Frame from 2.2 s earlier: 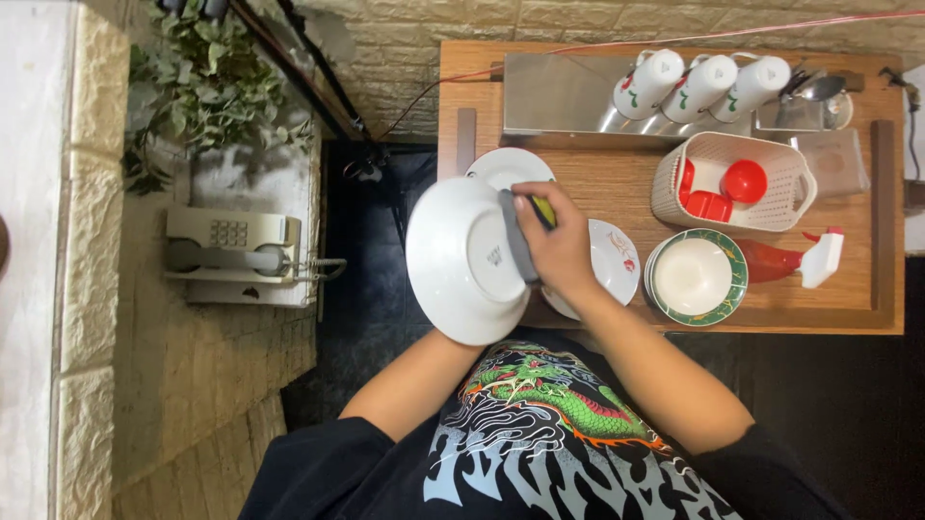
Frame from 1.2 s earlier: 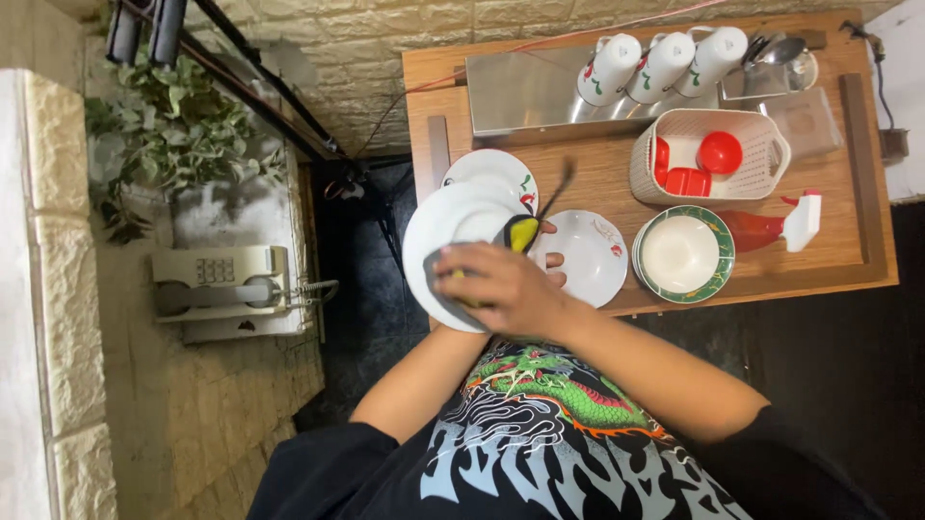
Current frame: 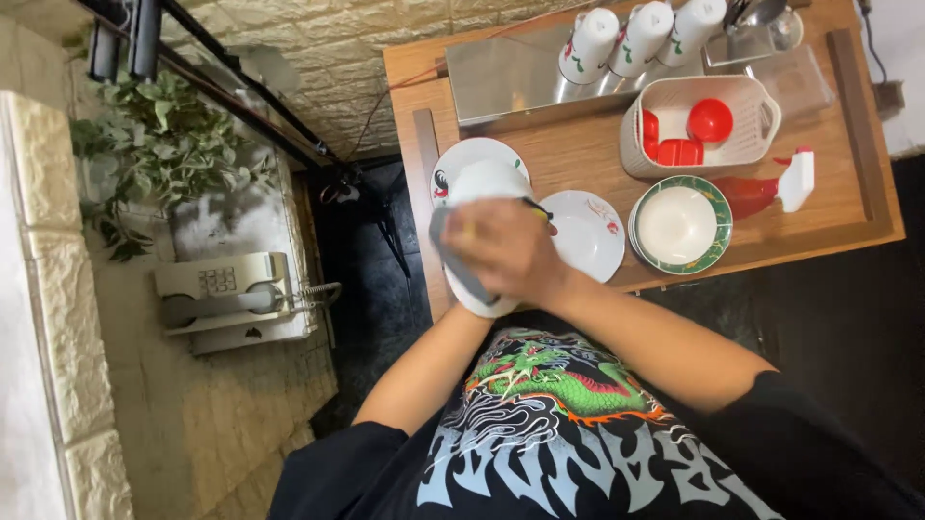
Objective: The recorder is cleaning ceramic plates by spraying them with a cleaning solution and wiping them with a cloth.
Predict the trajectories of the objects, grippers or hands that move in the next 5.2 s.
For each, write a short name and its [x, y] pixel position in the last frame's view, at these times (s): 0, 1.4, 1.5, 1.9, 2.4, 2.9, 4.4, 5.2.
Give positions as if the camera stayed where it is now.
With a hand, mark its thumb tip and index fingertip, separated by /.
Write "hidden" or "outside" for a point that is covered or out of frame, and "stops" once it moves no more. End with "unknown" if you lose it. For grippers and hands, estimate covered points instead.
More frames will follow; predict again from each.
white rooster-pattern plate: [486, 234] outside outside [874, 357] outside [882, 309] [682, 335] [590, 255]
gray and yellow cloth: [465, 253] [662, 277] [663, 291] [691, 333] [693, 282] [706, 291] [710, 297] [589, 326]
left hand: [469, 228]/[455, 231] [665, 280]/[648, 238] [652, 287]/[642, 249] [603, 268]/[619, 252] [693, 286]/[666, 266] [642, 285]/[626, 258] [549, 300]/[541, 291] [504, 266]/[498, 263]
right hand: [466, 259]/[453, 238] [658, 251]/[648, 245] [660, 265]/[649, 258] [685, 318]/[679, 305] [678, 279]/[676, 261] [688, 310]/[697, 302] [711, 255]/[675, 260] [585, 286]/[586, 275]

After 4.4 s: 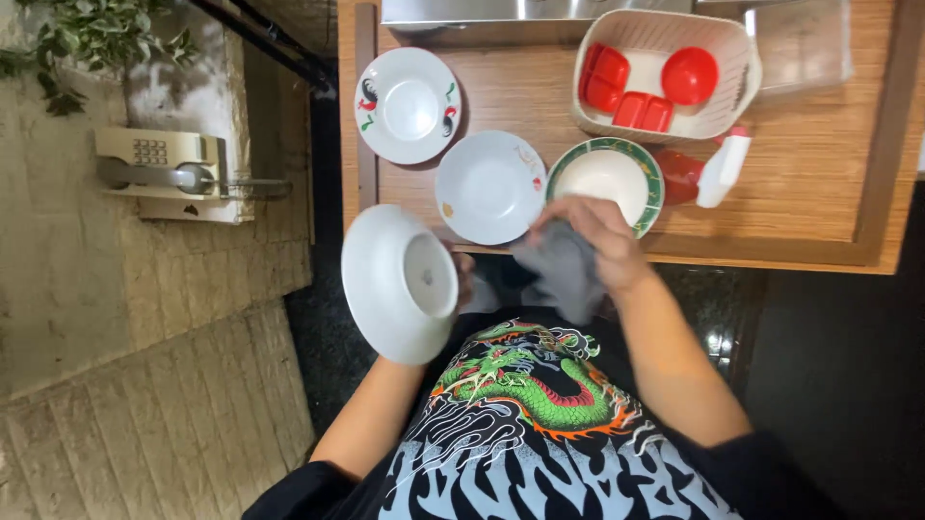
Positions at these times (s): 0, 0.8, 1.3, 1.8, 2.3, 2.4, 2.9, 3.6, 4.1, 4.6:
white rooster-pattern plate: [400, 283] [434, 204] [440, 185] [441, 177] [451, 185] stops
white rooster-pattern plate: [408, 105] [408, 105] [408, 105] [408, 105] [412, 117] [412, 115] [412, 115] [428, 153] [491, 177] [520, 171]
gray and yellow cloth: [561, 269] [508, 286] [511, 268] [509, 266] [514, 283] [512, 277] [479, 232] [403, 133] [447, 175] [507, 124]
left hand: [436, 244]/[440, 235] [432, 206]/[430, 202] [445, 187]/[440, 175] [449, 178]/[445, 166] [403, 158]/[403, 173] [405, 153]/[404, 165] [400, 148]/[396, 135] [371, 155]/[410, 162] [415, 165]/[450, 162] [442, 190]/[471, 171]
right hand: [568, 221]/[540, 221] [512, 243]/[522, 233] [523, 231]/[548, 227] [523, 228]/[551, 226] [519, 247]/[529, 259] [514, 239]/[523, 250] [473, 191]/[475, 198] [387, 156]/[372, 106] [437, 197]/[417, 159] [511, 182]/[483, 143]

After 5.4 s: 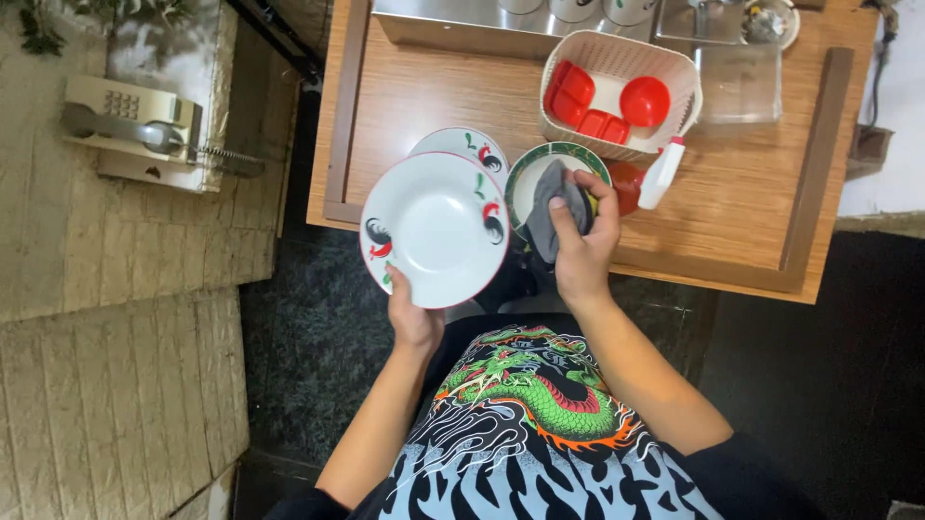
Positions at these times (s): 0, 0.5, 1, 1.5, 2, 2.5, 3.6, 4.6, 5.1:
white rooster-pattern plate: [435, 230] [514, 200] [489, 189] [499, 203] [501, 207] [500, 212] [493, 214] [401, 154] [340, 105]
red spray bottle with white trigger: [643, 181] [643, 181] [623, 193] [627, 219] [555, 285] [557, 294] [559, 289] [455, 233] [365, 179]
left hand: [388, 265]/[417, 237] [445, 217]/[481, 199] [428, 207]/[461, 192] [432, 213]/[462, 201] [434, 216]/[460, 203] [433, 220]/[463, 206] [430, 226]/[457, 210] [341, 182]/[372, 158] [288, 136]/[325, 115]
right hand: [551, 202]/[570, 177] [489, 280]/[492, 238] [588, 216]/[668, 183] [608, 219]/[613, 186] [531, 284]/[525, 264] [527, 293]/[524, 277] [527, 274]/[525, 267] [439, 226]/[438, 212] [368, 181]/[369, 169]

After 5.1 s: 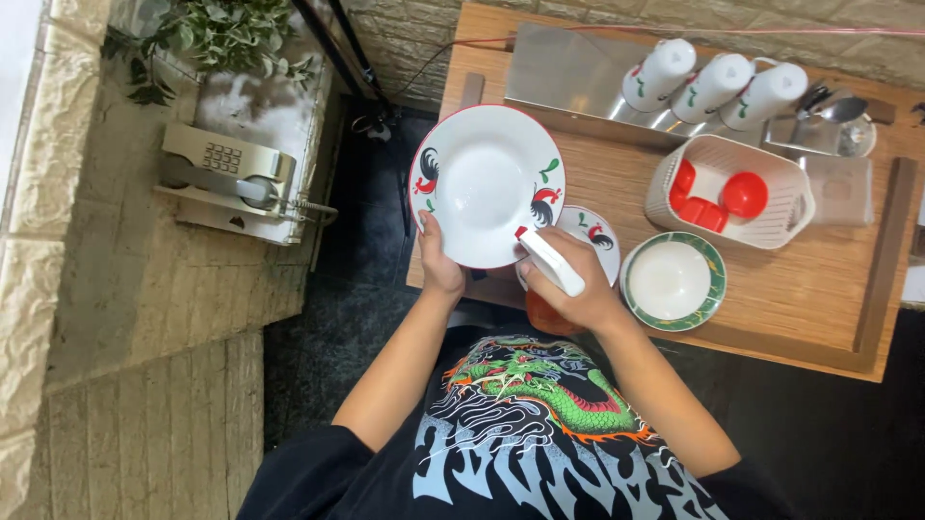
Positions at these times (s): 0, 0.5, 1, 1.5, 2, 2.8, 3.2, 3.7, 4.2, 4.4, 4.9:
white rooster-pattern plate: [487, 186] [488, 178] [536, 181] [598, 216] [606, 243] [610, 230] [621, 220] [545, 200] [494, 179] [491, 180] [519, 190]
gray and yellow cloth: hidden hidden hidden hidden hidden hidden hidden [654, 195] [467, 200] [489, 145] [515, 156]
red spray bottle with white trigger: [552, 282] [533, 260] [624, 283] [862, 308] [753, 286] [782, 260] stops
left hand: [424, 211]/[449, 186] [422, 191]/[455, 173] [470, 192]/[500, 173] [537, 227]/[557, 202] [546, 268]/[563, 239] [544, 244]/[567, 220] [538, 218]/[573, 205] [476, 185]/[514, 178] [434, 183]/[469, 173] [429, 182]/[467, 172] [450, 183]/[484, 173]
right hand: [527, 271]/[524, 257] [517, 256]/[512, 228] [603, 274]/[599, 242] [835, 276]/[910, 274] [718, 274]/[786, 260] [736, 319]/[770, 304] [587, 274]/[591, 241] [654, 202]/[679, 172] [471, 234]/[460, 174] [487, 188]/[479, 137] [511, 178]/[524, 123]

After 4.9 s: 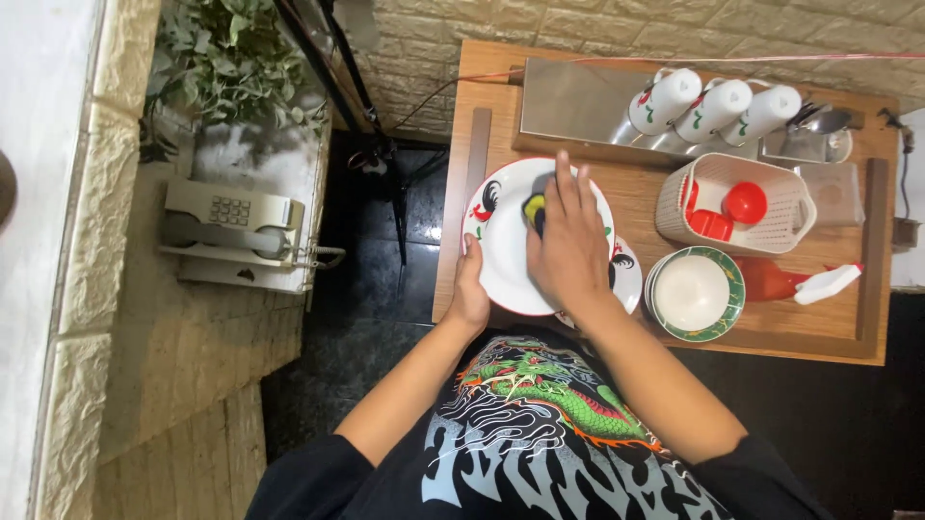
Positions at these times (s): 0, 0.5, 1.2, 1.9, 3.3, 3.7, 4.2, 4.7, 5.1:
white rooster-pattern plate: [538, 235] [537, 236] [562, 256] [566, 238] [508, 224] [508, 256] [484, 251] [515, 232] [509, 250]
gray and yellow cloth: [539, 208] [516, 277] [536, 208] [537, 202] [587, 267] [559, 301] [561, 241] [533, 260] [552, 269]
left hand: [468, 233]/[498, 218] [469, 234]/[497, 219] [495, 234]/[520, 221] [483, 232]/[513, 210] [458, 223]/[454, 197] [510, 210]/[502, 216] [520, 201]/[534, 195] [508, 223]/[536, 198] [531, 233]/[569, 240]
right hand: [534, 228]/[548, 177] [518, 302]/[509, 245] [533, 212]/[551, 155] [529, 226]/[550, 160] [581, 252]/[583, 216] [533, 294]/[550, 265] [559, 228]/[542, 208] [522, 267]/[529, 217] [537, 292]/[539, 249]

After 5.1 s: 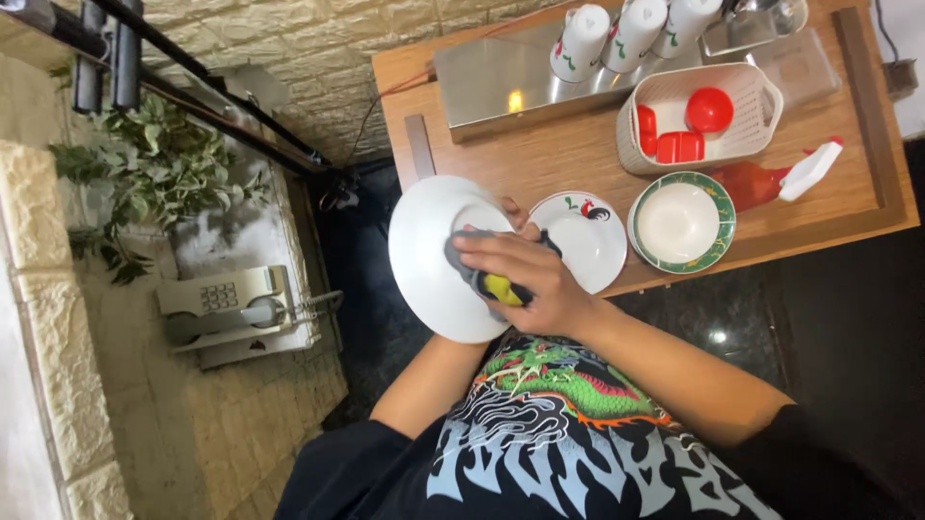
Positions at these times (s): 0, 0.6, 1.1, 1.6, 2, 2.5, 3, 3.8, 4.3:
white rooster-pattern plate: [455, 259] [512, 258] [567, 264] [524, 290] [520, 314] [508, 315] [498, 326] [541, 232] [572, 148]
gray and yellow cloth: [488, 269] [569, 209] [648, 224] [621, 307] [581, 274] [563, 271] [548, 275] [635, 142] [551, 182]
left hand: [471, 234]/[509, 229] [568, 260]/[557, 218] [571, 248]/[557, 216] [554, 285]/[558, 258] [560, 275]/[542, 248] [565, 265]/[547, 240] [565, 273]/[548, 252] [488, 237]/[485, 208] [537, 164]/[530, 127]
right hand: [486, 294]/[465, 256] [552, 224]/[547, 189] [630, 217]/[622, 191] [620, 331]/[606, 302] [579, 289]/[563, 250] [840, 387]/[791, 379] [726, 228]/[715, 210] [632, 143]/[666, 112] [546, 187]/[549, 158]

